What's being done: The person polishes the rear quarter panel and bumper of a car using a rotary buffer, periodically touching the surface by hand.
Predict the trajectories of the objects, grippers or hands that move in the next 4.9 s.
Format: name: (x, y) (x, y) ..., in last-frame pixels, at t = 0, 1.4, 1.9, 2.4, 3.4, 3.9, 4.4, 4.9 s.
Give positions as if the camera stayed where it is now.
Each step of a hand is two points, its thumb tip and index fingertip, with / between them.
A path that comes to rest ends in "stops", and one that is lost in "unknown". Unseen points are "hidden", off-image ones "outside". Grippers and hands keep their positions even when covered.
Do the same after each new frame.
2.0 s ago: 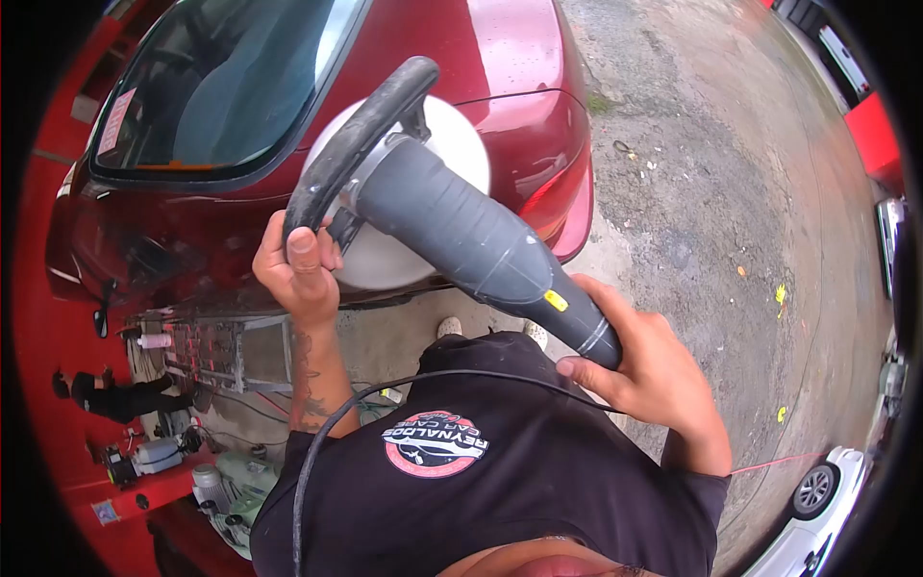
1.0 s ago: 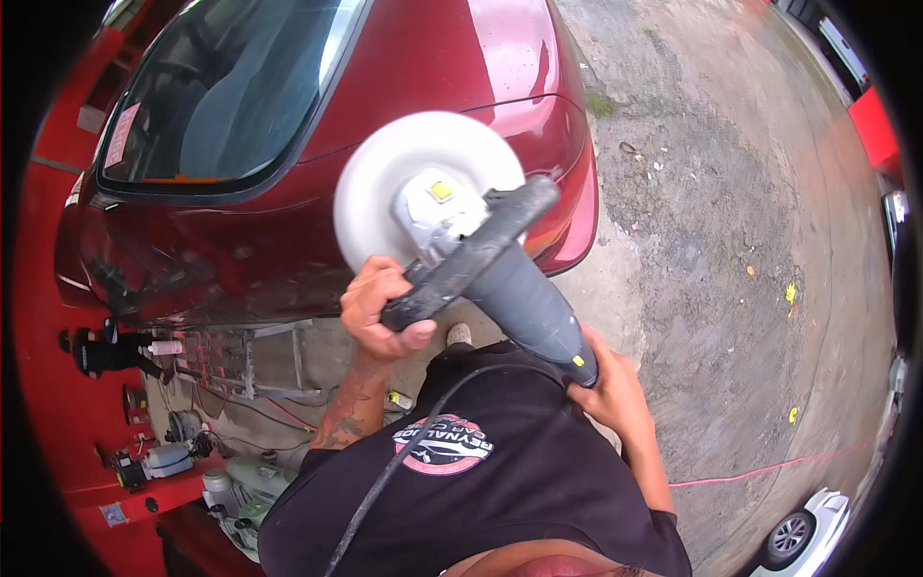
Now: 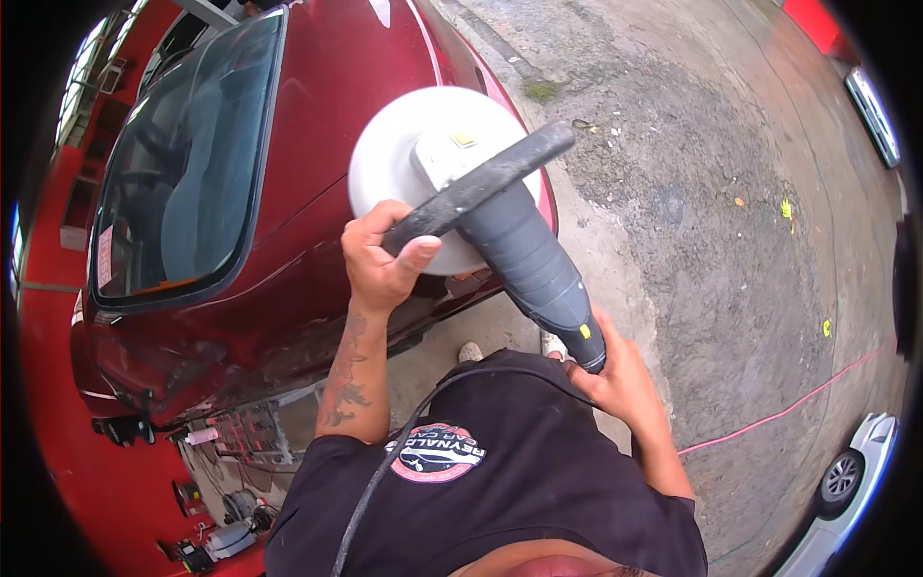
gray rotary buffer with white pad: (493, 213) (562, 197) (505, 294) (323, 369) (549, 201) (441, 237) (285, 328) (263, 302)
left hand: (441, 241)/(417, 225) (609, 223)/(567, 207) (476, 346)/(473, 346) (297, 415)/(314, 399) (541, 188)/(521, 217) (360, 274)/(385, 278) (219, 362)/(268, 349) (207, 332)/(264, 324)
right hand: (569, 367)/(582, 301) (607, 323)/(607, 312) (555, 373)/(557, 355) (427, 382)/(406, 355) (580, 332)/(582, 316) (541, 357)/(548, 335) (422, 395)/(405, 326) (406, 379)/(409, 296)

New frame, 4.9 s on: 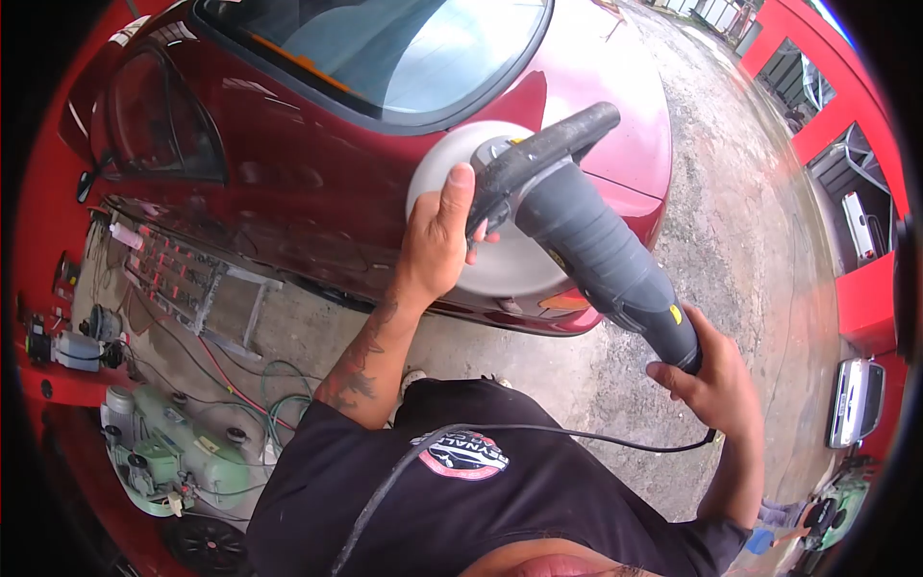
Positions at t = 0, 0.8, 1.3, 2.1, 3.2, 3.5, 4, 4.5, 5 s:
gray rotary buffer with white pad: (560, 213) (569, 278) (395, 292) (277, 273) (241, 276) (254, 274) (248, 214) (155, 124) (273, 205)
left hand: (454, 164)/(490, 219) (495, 297)/(505, 320) (330, 332)/(355, 337) (244, 306)/(257, 307) (206, 300)/(215, 311) (209, 292)/(221, 303) (179, 219)/(196, 234) (109, 128)/(126, 124) (188, 215)/(206, 213)
right hand: (651, 372)/(668, 317) (621, 406)/(644, 370) (500, 376)/(498, 333) (369, 322)/(359, 287) (309, 324)/(306, 293) (308, 347)/(311, 311) (289, 330)/(302, 297) (188, 211)/(205, 169) (285, 330)/(304, 313)

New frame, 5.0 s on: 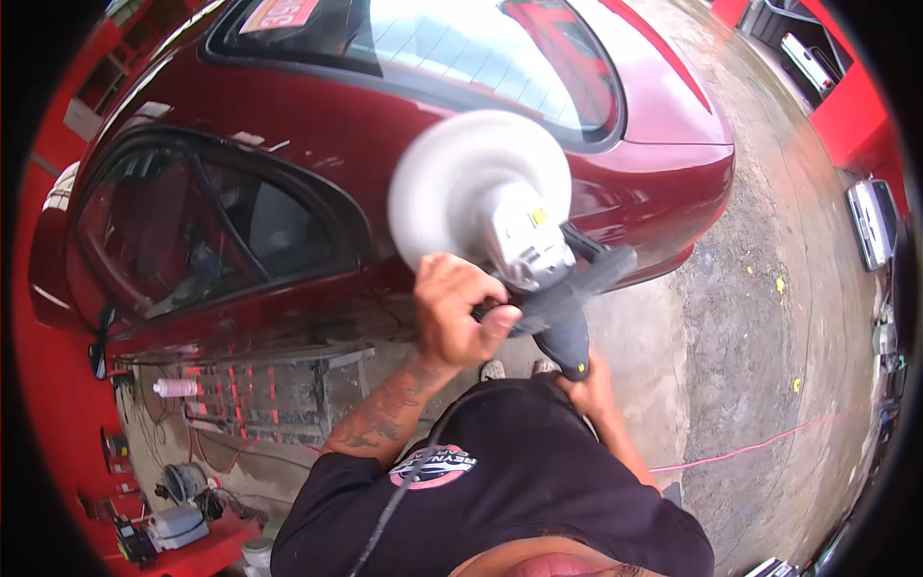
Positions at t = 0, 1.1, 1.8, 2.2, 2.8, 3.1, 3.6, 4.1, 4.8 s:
gray rotary buffer with white pad: (528, 260) (474, 489) (481, 510) (429, 504) (394, 447) (421, 407) (446, 395) (583, 359) (650, 336)
left hand: (525, 311)/(493, 302) (481, 501)/(479, 509) (495, 529)/(493, 534) (444, 527)/(442, 533) (418, 502)/(398, 510) (449, 500)/(418, 500) (456, 494)/(433, 487) outside (574, 431)/(552, 414)
right hand: (556, 375)/(563, 349) (582, 401)/(568, 379) (560, 407)/(548, 385) (499, 457)/(493, 436) (491, 469)/(471, 431) (512, 462)/(504, 424) (507, 471)/(505, 427) (581, 442)/(578, 391) (632, 397)/(638, 362)

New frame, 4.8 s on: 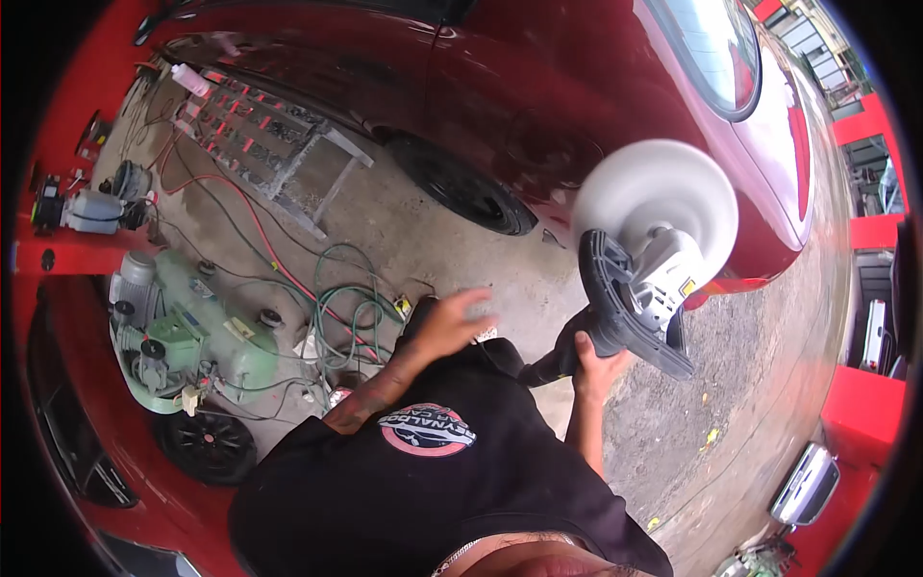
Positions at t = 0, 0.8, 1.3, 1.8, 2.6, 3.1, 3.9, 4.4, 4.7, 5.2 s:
gray rotary buffer with white pad: (639, 291) (483, 222) (592, 239) (599, 270) (567, 268) (502, 246) (585, 266) (475, 218) (421, 189) (479, 187)
left hand: (495, 323)/(486, 293) (496, 245)/(499, 215) (582, 280)/(587, 266) (577, 308)/(584, 298) (556, 311)/(563, 296) (513, 279)/(523, 254) (562, 300)/(572, 281) (478, 255)/(486, 240) (425, 208)/(443, 183) (481, 230)/(505, 210)
right hand: (578, 332)/(606, 312) (499, 276)/(516, 246) (550, 284)/(571, 279) (532, 296)/(540, 292) (522, 311)/(536, 304) (500, 302)/(517, 288) (517, 289)/(522, 289) (476, 284)/(488, 270) (458, 255)/(470, 239) (483, 253)/(498, 245)

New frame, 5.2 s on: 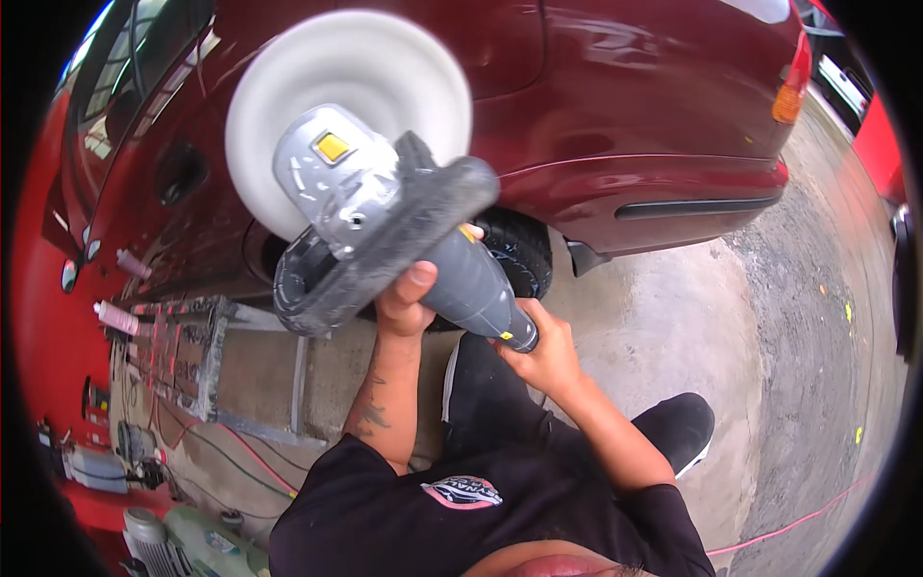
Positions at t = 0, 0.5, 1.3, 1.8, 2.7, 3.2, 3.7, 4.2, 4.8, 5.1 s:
gray rotary buffer with white pad: (387, 213) (490, 157) (520, 158) (418, 209) (539, 234) (408, 286) (606, 200) (808, 170) (726, 182) (658, 217)
left hand: (423, 269)/(453, 209) (551, 233)/(545, 176) (557, 212)/(562, 174) (400, 213)/(419, 168) (584, 291)/(577, 236) (398, 286)/(415, 246) (669, 259)/(655, 202) (837, 198)/(827, 186) (753, 249)/(749, 220) (716, 280)/(713, 247)
right hand: (494, 339)/(508, 307) (534, 333)/(546, 306) (542, 344)/(557, 316) (522, 350)/(530, 311) (537, 372)/(547, 350) (508, 377)/(512, 343) (612, 343)/(623, 320) (743, 280)/(743, 283) (648, 319)/(652, 308) (650, 354)/(656, 337)

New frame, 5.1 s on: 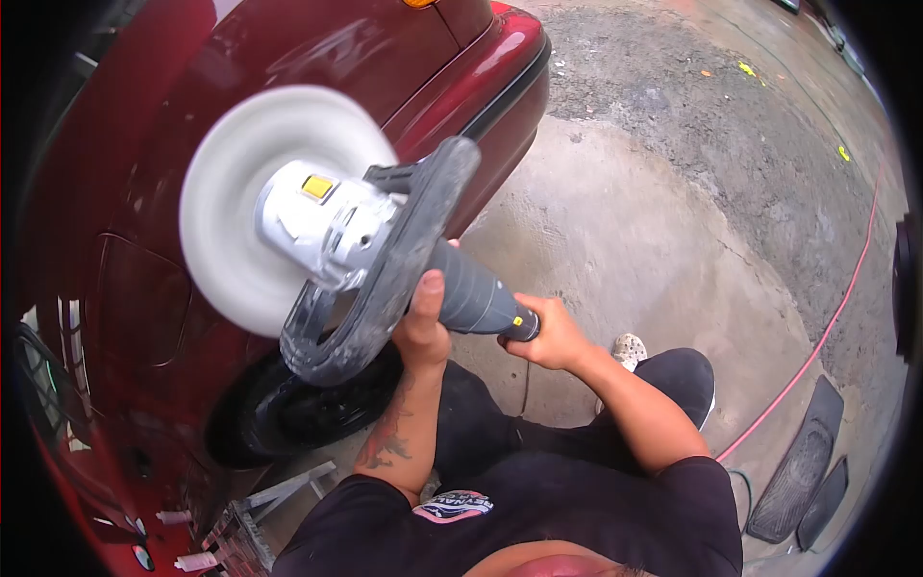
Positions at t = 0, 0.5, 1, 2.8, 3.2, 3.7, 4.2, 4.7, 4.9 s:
gray rotary buffer with white pad: (368, 248) (506, 191) (331, 409) (337, 323) (440, 202) (493, 329) (414, 231) (349, 365) (315, 410)
left hand: (438, 273)/(427, 229) (554, 227)/(528, 198) (366, 424)/(365, 367) (379, 338)/(351, 325) (437, 229)/(407, 180) (513, 229)/(483, 185) (446, 258)/(430, 226) (386, 388)/(352, 365) (343, 433)/(331, 391)
right hand: (505, 342)/(502, 319) (556, 337)/(556, 318) (486, 414)/(470, 389) (465, 397)/(461, 371) (486, 348)/(492, 326) (484, 370)/(494, 348) (471, 368)/(476, 347) (461, 414)/(450, 388) (441, 429)/(426, 400)

